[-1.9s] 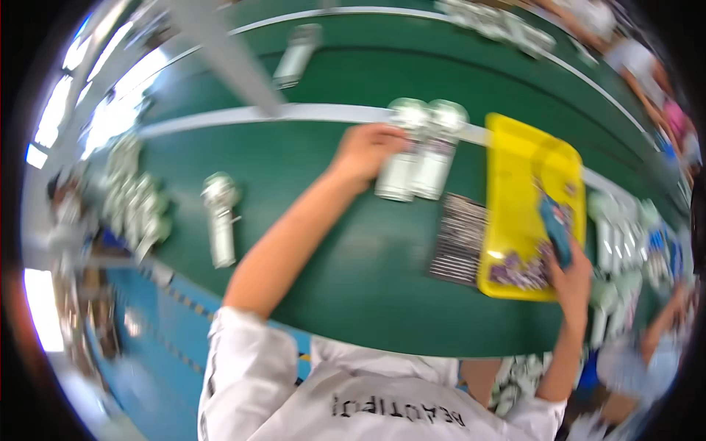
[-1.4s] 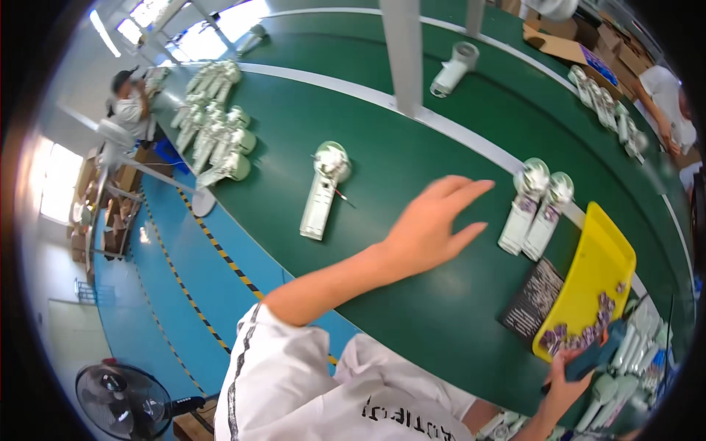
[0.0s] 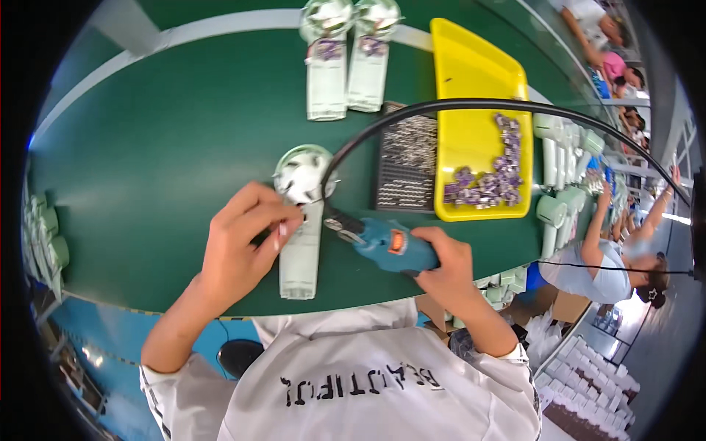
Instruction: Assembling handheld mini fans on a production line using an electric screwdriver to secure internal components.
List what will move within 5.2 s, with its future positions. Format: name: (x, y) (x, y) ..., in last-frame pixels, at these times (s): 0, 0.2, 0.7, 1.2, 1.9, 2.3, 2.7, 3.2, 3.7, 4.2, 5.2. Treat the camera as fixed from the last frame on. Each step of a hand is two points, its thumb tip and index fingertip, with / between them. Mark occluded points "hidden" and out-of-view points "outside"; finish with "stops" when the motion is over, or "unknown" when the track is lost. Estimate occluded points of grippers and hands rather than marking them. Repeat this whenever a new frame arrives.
teal electric screwdriver: (392, 245) (415, 236) (328, 215) (338, 196) (569, 207) (533, 210) (522, 223) (505, 265) (460, 293) (482, 278) (399, 184)
pale green mini fan: (302, 220) (305, 223) (301, 241) (299, 249) (348, 205) (336, 212) (343, 213) (346, 211) (350, 209) (353, 208) (344, 214)
small purple circuit board: hidden (373, 239) hidden hidden (350, 211) (335, 225) (343, 225) (347, 218) (348, 214) (352, 210) (350, 218)
left hand: (287, 224)/(292, 214) (284, 215)/(286, 206) (282, 224)/(284, 211) (293, 227)/(296, 215) (330, 225)/(338, 201) (323, 229)/(327, 206) (326, 229)/(332, 205) (327, 231)/(337, 205) (329, 229)/(339, 202) (336, 222)/(349, 199) (332, 226)/(338, 206)
right hand: (408, 265)/(409, 235) (392, 258)/(403, 226) (329, 247)/(341, 213) (326, 242)/(346, 211) (587, 279)/(562, 177) (551, 279)/(519, 171) (531, 288)/(505, 171) (519, 340)/(516, 253) (457, 363)/(438, 272) (457, 305)/(460, 253) (368, 235)/(371, 220)

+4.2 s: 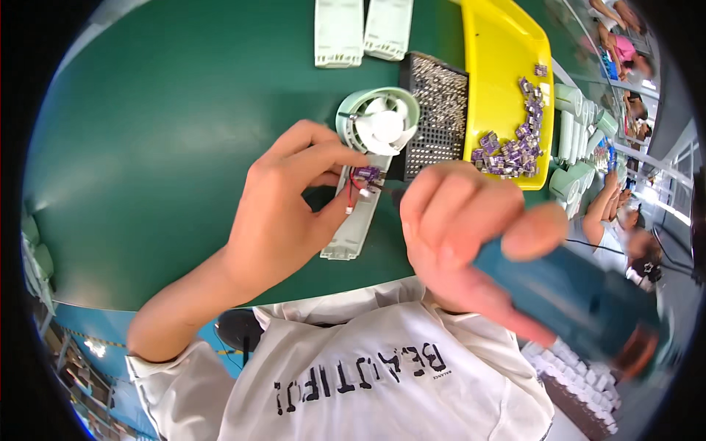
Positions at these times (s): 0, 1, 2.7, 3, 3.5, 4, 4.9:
teal electric screwdriver: (552, 292) (420, 145) hidden (426, 133) (346, 204) (376, 208) (542, 140)
pale green mini fan: (366, 174) (353, 180) (237, 6) stops
pale green mini fan: hidden hidden (129, 242) (132, 230) (130, 227) (94, 262) (199, 222)
pale green mini fan: hidden hidden (109, 210) (119, 190) (123, 173) (94, 203) (94, 203)
bunch of pale green mini fans: hidden hidden (63, 199) (67, 180) (71, 160) (57, 172) (57, 172)
small purple circuit board: (366, 178) (363, 186) hidden outside stops
left hand: (344, 191)/(362, 163) (339, 195)/(347, 171) unknown
right hand: (514, 318)/(532, 261) (382, 205)/(385, 187) (419, 189)/(429, 177) (402, 192)/(408, 171) (322, 257)/(328, 211) (348, 249)/(341, 211) (520, 161)/(531, 145)

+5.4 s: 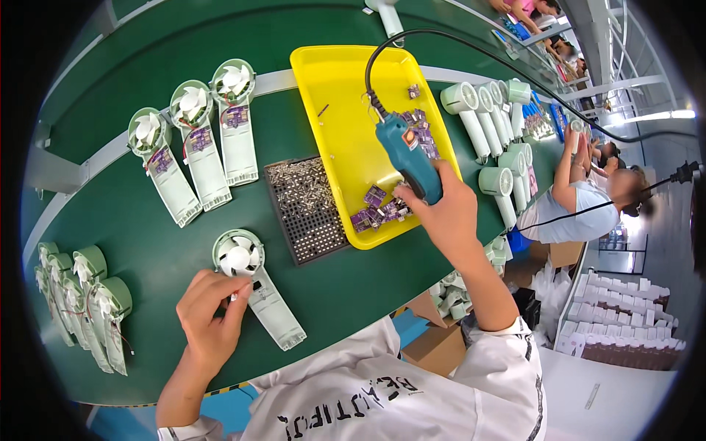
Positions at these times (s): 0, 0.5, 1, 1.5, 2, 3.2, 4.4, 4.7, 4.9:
teal electric screwdriver: (408, 158) (426, 153) (290, 292) (299, 267) (321, 254) (270, 285) (285, 259) (280, 277) (293, 268)
pale green mini fan: (258, 289) (262, 282) (261, 284) (261, 290) (261, 285) (272, 280) (268, 293) (266, 282) (265, 284)
left hand: (245, 285)/(242, 281) (243, 279)/(240, 273) (250, 280)/(246, 272) (248, 274)/(243, 271) (245, 275)/(241, 270) (257, 288)/(251, 271) (246, 288)/(244, 274) (262, 298)/(256, 279) (260, 300)/(254, 283)
right hand: (402, 188)/(422, 170) (409, 186)/(427, 171) (295, 300)/(282, 276) (290, 297)/(295, 269) (304, 288)/(298, 262) (316, 291)/(279, 269) (285, 287)/(288, 256) (291, 318)/(289, 273) (309, 327)/(303, 270)

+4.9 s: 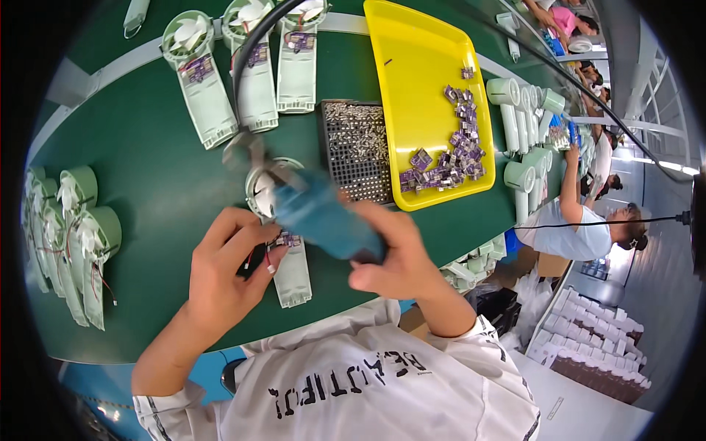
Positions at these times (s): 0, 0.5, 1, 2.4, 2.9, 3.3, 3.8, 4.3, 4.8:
teal electric screwdriver: (328, 218) (416, 138) (406, 134) (520, 218) (526, 229) (535, 273) (456, 284) (467, 302) (545, 232)
pale green mini fan: (285, 234) (283, 231) (301, 208) (296, 205) (302, 205) (311, 204) (316, 207) (310, 208) (198, 222)
small purple circuit board: (287, 237) (284, 234) (303, 210) (303, 211) (306, 210) (313, 210) (317, 210) (310, 209) (199, 222)
left hand: (275, 252)/(275, 231) (276, 249)/(270, 227) (292, 229)/(289, 205) (289, 235)/(280, 208) (292, 231)/(288, 206) (298, 225)/(295, 205) (303, 229)/(298, 206) (297, 222)/(296, 209) (195, 223)/(189, 210)
right hand: (337, 288)/(338, 223) (390, 181)/(420, 160) (390, 176)/(421, 157) (543, 275)/(513, 193) (539, 286)/(510, 199) (557, 328)/(536, 247) (479, 359)/(429, 239) (472, 356)/(394, 263) (564, 259)/(530, 210)

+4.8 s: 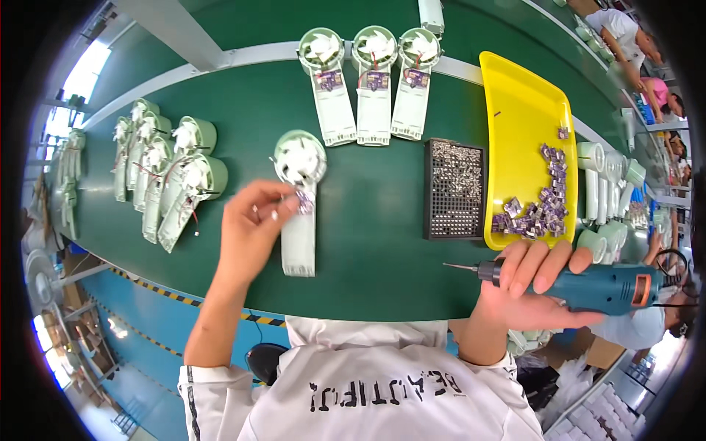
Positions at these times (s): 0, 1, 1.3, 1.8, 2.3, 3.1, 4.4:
teal electric screwdriver: (590, 287) (560, 192) (568, 190) (548, 224) (454, 248) (426, 224) (354, 221)
pale green mini fan: (299, 202) (272, 99) (290, 94) stops
pale green mini fan: (190, 201) hidden hidden (193, 198) (265, 210) (313, 226) (332, 243)
small purple circuit board: (301, 202) (271, 92) (291, 88) stops
small purple circuit board: hidden hidden hidden hidden (440, 268) (384, 253) hidden
left hand: (295, 202)/(294, 191) (258, 89)/(259, 82) (229, 127)/(219, 94) (213, 219)/(192, 197) (270, 224)/(276, 214) (296, 206)/(296, 200) (322, 236)/(321, 222)
right hand: (603, 319)/(579, 260) (541, 219)/(549, 209) (546, 218)/(555, 206) (512, 247)/(523, 231) (442, 272)/(463, 248) (398, 262)/(413, 233) (362, 253)/(363, 218)

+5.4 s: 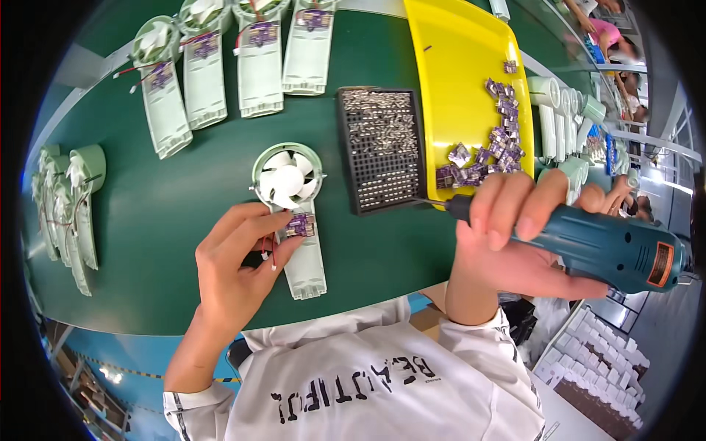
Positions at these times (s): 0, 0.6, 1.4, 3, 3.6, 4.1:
teal electric screwdriver: (590, 245) (568, 206) (558, 221) (468, 367) (519, 258) (505, 242)
pale green mini fan: (296, 220) (291, 224) (312, 217) (358, 201) (308, 204) (283, 170)
small purple circuit board: (299, 225) (295, 237) (316, 225) (360, 200) (310, 205) (286, 170)
left hand: (291, 241)/(281, 217) (302, 240)/(292, 213) (312, 234)/(303, 209) (322, 228)/(317, 200) (300, 224)/(297, 202) (290, 176)/(298, 149)
right hand: (601, 306)/(598, 194) (588, 283)/(574, 157) (562, 298)/(541, 174) (462, 409)/(400, 313) (532, 290)/(488, 243) (518, 269)/(478, 231)

